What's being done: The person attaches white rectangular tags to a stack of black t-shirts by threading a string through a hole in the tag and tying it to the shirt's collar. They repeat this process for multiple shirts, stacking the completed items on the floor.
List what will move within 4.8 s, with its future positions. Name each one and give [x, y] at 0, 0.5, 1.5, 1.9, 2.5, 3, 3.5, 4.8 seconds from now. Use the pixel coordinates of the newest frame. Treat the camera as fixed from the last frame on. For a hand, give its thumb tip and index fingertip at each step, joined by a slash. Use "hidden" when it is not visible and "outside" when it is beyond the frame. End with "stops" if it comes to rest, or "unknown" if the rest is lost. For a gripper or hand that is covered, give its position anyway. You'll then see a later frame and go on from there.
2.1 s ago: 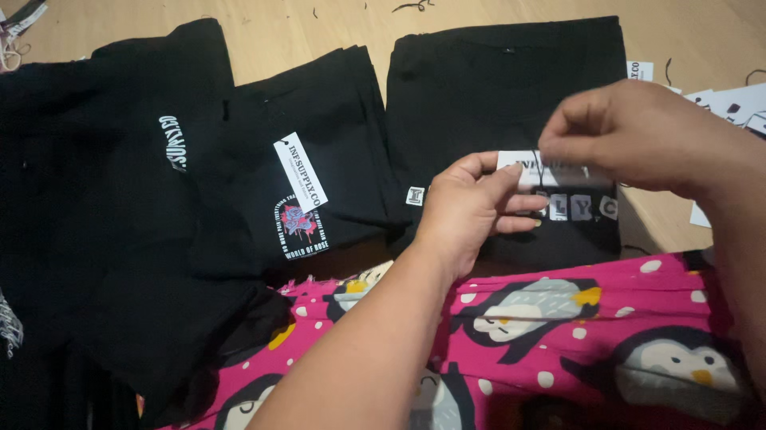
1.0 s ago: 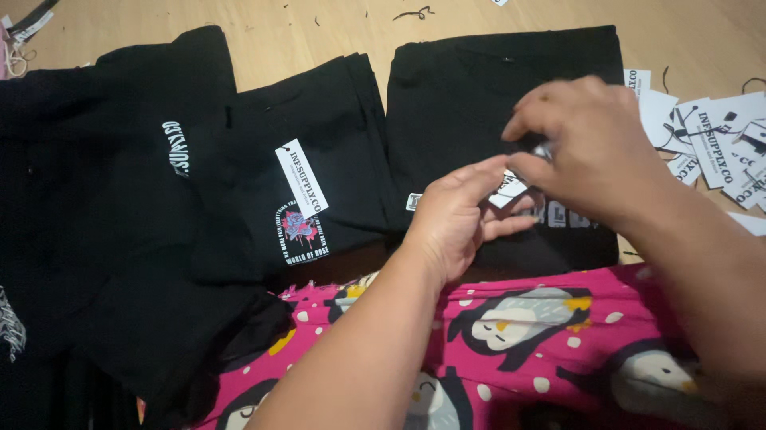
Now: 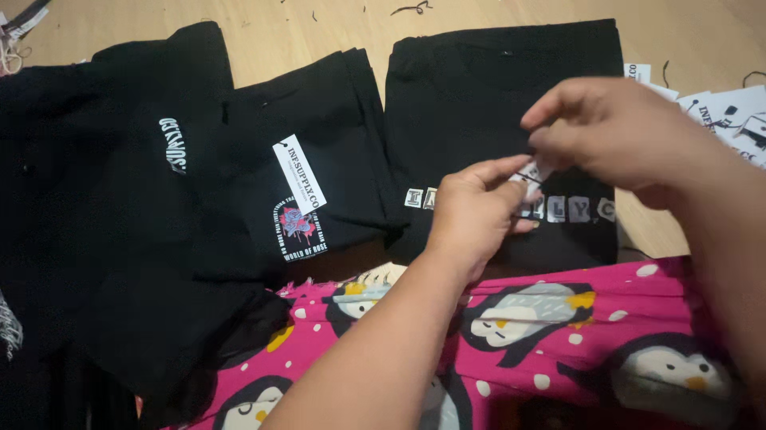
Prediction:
white hang tag with black string: [531, 174] [603, 195] [556, 211] [551, 189] [566, 212] [567, 224] [564, 203] [556, 186]
left hand: [526, 182]/[532, 159] [548, 212]/[560, 196] [510, 193]/[539, 187] [527, 152]/[528, 209] [552, 174]/[554, 180] [537, 177]/[536, 177] [518, 120]/[515, 175] [521, 60]/[503, 68]
right hand: [534, 139]/[527, 132] [565, 162]/[554, 164] [595, 130]/[579, 122] [626, 61]/[617, 60] [552, 184]/[532, 184] [535, 166]/[536, 152] [521, 137]/[509, 118] [530, 68]/[532, 80]

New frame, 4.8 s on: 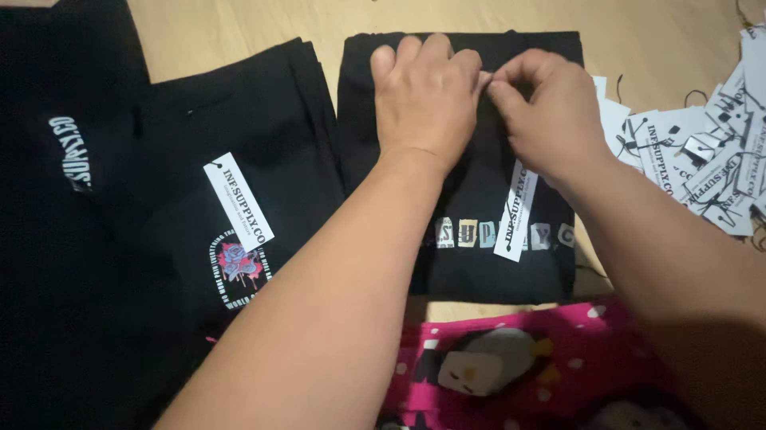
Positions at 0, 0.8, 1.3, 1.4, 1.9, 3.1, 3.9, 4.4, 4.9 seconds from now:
white hang tag with black string: [517, 209] [512, 227] [511, 224] [512, 223] [505, 226] [510, 228] stops
left hand: [484, 74]/[466, 82] [488, 163]/[492, 164] [486, 167]/[490, 163] [489, 165]/[489, 169] [478, 167]/[479, 172] [476, 168]/[473, 173] [465, 167]/[466, 173] [465, 172]/[464, 172] [479, 168]/[474, 185]
right hand: [493, 84]/[495, 96] [499, 161]/[488, 158] [508, 165]/[502, 161] [511, 164]/[502, 160] [496, 168]/[494, 163] [484, 182]/[480, 172] [477, 169]/[472, 172] [477, 160]/[474, 169] [485, 168]/[484, 180]

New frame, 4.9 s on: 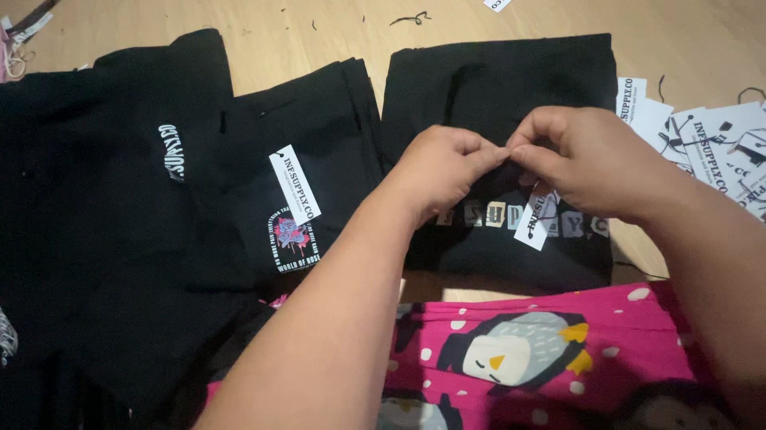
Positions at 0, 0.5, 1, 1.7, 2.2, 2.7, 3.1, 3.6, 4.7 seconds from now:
left hand: [508, 153]/[504, 170] [515, 172]/[501, 181] [517, 182]/[505, 194] [509, 168]/[503, 182] [501, 167]/[500, 184] [505, 166]/[502, 181] [503, 166]/[506, 177] [512, 175]/[501, 186] [496, 165]/[496, 174]
right hand: [514, 152]/[513, 164] [525, 163]/[516, 166] [532, 165]/[527, 170] [519, 169]/[518, 169] [519, 172]/[514, 165] [514, 166]/[508, 167] [524, 168]/[520, 167] [514, 172]/[509, 170] [506, 164]/[504, 166]

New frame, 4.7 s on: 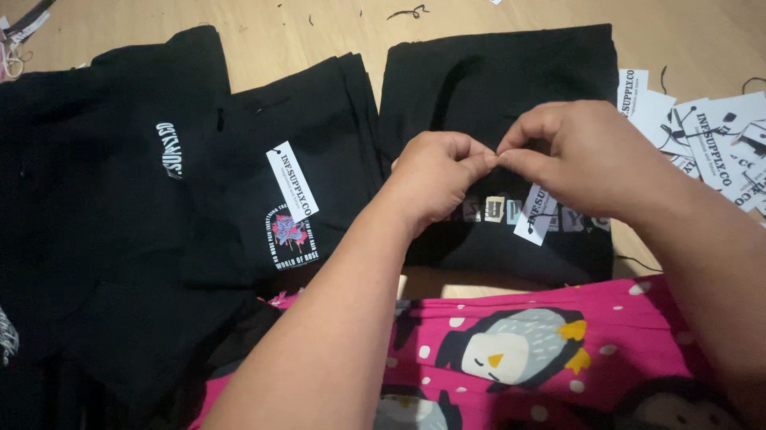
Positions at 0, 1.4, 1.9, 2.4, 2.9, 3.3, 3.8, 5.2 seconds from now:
white hang tag with black string: [537, 211] [537, 209] [536, 213] [535, 218] [536, 213] [540, 208] [531, 197] [518, 198]
small safety pin: hidden hidden hidden hidden hidden [482, 123] hidden [486, 155]
left hand: [494, 159]/[495, 169] [489, 161]/[488, 169] [498, 170]/[492, 175] [483, 158]/[481, 170] [480, 141]/[479, 148] [480, 126]/[478, 142] [494, 169]/[492, 180] [485, 160]/[497, 165]
right hand: [505, 158]/[503, 161] [515, 154]/[510, 154] [500, 163]/[496, 167] [497, 159]/[493, 165] [491, 145]/[495, 145] [512, 128]/[506, 114] [522, 153]/[507, 135] [506, 168]/[509, 182]

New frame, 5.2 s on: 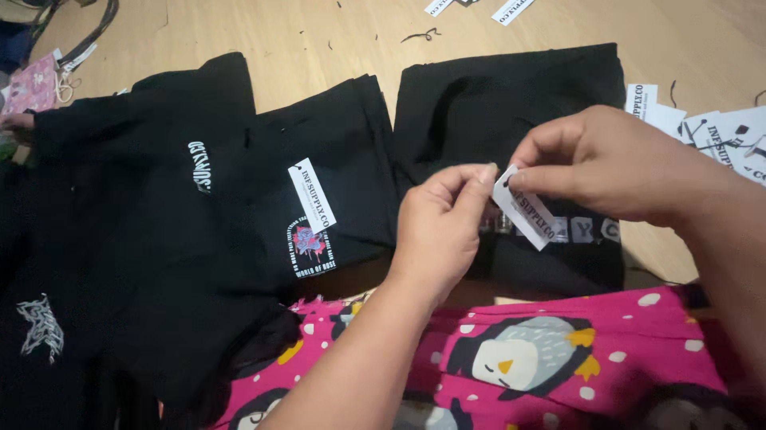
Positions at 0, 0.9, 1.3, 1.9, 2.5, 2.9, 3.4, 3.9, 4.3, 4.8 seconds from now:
white hang tag with black string: [523, 209] [536, 229] [537, 222] [537, 219] [571, 239] [580, 229] [547, 221] [539, 219] [541, 218] [542, 213]
small safety pin: [492, 168] hidden hidden hidden [514, 222] [511, 185] [492, 171] [480, 170] [486, 173] [479, 166]
left hand: [490, 173]/[503, 178] [513, 205]/[513, 226] [511, 192]/[502, 210] [490, 197]/[493, 171] [508, 208]/[525, 191] [515, 191]/[513, 198] [489, 167]/[494, 179] [476, 161]/[490, 175] [482, 165]/[490, 173] [473, 157]/[483, 166]
right hand: [512, 180]/[515, 194] [516, 218]/[516, 215] [526, 209]/[524, 204] [515, 188]/[497, 178] [523, 219]/[543, 235] [521, 204]/[525, 197] [503, 176]/[497, 180] [487, 177]/[482, 173] [490, 184]/[490, 177] [502, 175]/[502, 169]

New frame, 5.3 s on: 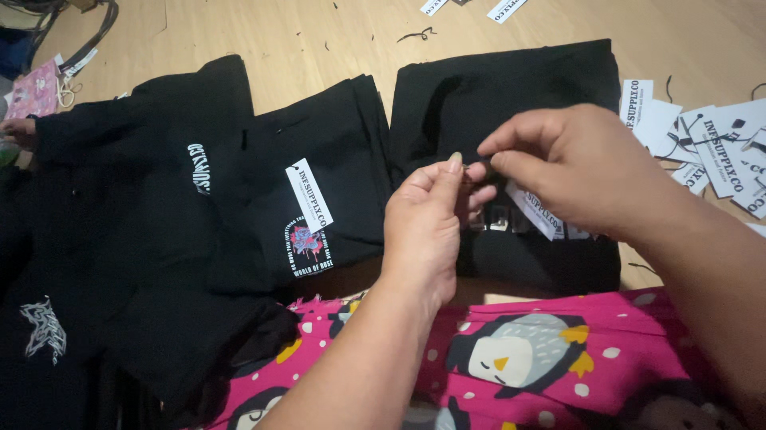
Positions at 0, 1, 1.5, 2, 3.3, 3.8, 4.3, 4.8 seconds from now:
white hang tag with black string: [534, 210] [534, 218] hidden hidden hidden hidden [512, 198] [515, 203]
small safety pin: [464, 165] [471, 153] [473, 145] [463, 149] [474, 145] [474, 150] [480, 145] [484, 142]
left hand: [459, 158]/[466, 165] [467, 151]/[474, 162] [470, 142]/[476, 150] [452, 141]/[456, 150] [467, 144]/[474, 153] [466, 148]/[475, 161] [473, 150]/[482, 169] [471, 139]/[478, 154]
right hand: [500, 156]/[481, 161] [483, 158]/[471, 160] [472, 145]/[477, 142] [472, 150]/[479, 146] [476, 149]/[478, 152] [479, 150]/[486, 150] [481, 150]/[486, 151] [495, 132]/[497, 134]

